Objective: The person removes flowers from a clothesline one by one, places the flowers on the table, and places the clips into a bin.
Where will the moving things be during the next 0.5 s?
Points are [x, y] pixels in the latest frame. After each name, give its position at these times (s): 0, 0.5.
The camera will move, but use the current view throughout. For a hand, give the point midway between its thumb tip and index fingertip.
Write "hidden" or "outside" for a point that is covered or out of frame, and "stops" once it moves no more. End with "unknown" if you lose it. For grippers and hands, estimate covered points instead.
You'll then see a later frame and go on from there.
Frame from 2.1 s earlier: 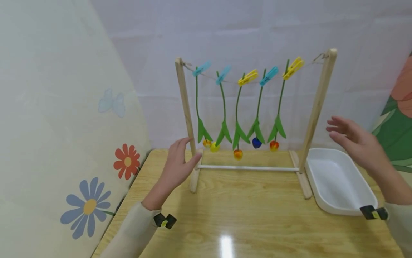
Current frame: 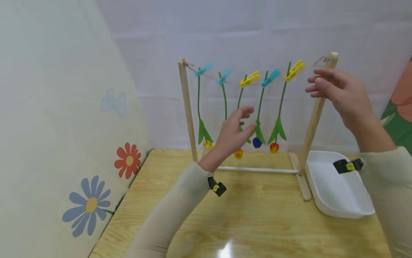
left hand: [241, 116] [252, 113]
right hand: [298, 78] [290, 71]

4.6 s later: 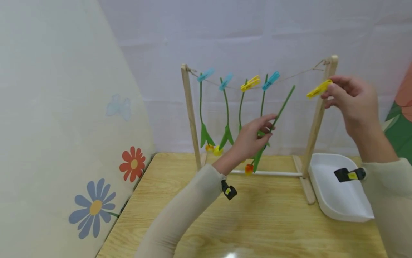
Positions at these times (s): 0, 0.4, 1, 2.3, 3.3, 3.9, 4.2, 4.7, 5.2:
red and yellow tulip: [270, 131] [265, 137] [258, 149] [247, 169] [243, 180] [243, 183] [244, 184] [243, 187] [243, 188]
yellow clothespin: [319, 89] [320, 104] [323, 119] [331, 149] [338, 161] [340, 166] [340, 168] [338, 171] [331, 180]
left hand: [260, 125] [256, 132] [253, 143] [247, 166] [246, 179] [246, 183] [246, 184] stops
right hand: [311, 85] [312, 101] [316, 118] [323, 149] [330, 161] [331, 166] [330, 167] [327, 171] unknown

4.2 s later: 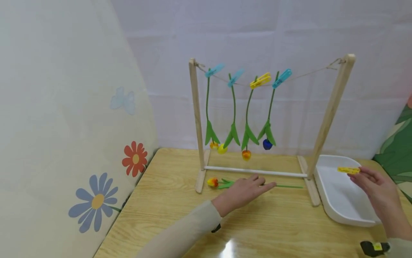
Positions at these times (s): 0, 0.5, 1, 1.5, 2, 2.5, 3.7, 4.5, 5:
yellow clothespin: [349, 171] [347, 174] [339, 183] [331, 191] stops
left hand: [250, 184] [249, 186] [250, 187] [249, 188] [248, 187] [249, 183] [251, 163] [252, 142] [249, 126]

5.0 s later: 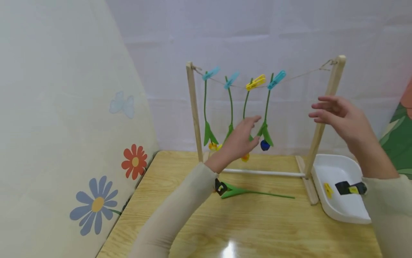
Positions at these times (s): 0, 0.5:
left hand: [246, 127] [249, 118]
right hand: [301, 105] [293, 94]

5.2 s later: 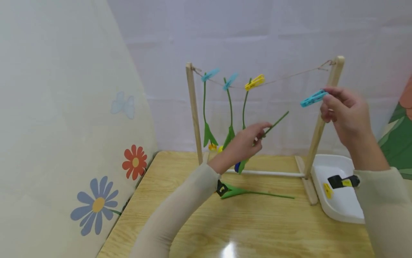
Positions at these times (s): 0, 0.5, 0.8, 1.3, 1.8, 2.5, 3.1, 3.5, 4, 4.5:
blue tulip: hidden [254, 154] [251, 159] [249, 166] [249, 172] [248, 178] [250, 178] [249, 184] stops
blue clothespin: hidden [323, 116] [326, 125] [332, 140] [340, 151] [345, 162] [349, 175] [347, 180] [335, 187] [335, 187]

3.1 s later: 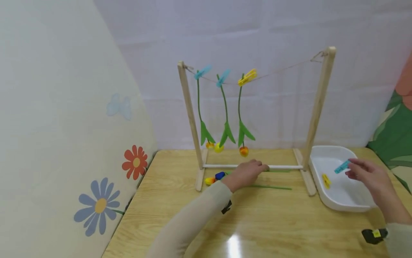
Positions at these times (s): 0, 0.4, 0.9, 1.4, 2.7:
blue clothespin: [342, 166] [342, 171] [330, 178] stops
left hand: [249, 171] [248, 173] [244, 171] [235, 154] [223, 109]
right hand: [330, 161] [333, 164] [330, 163] [316, 145] [259, 74]

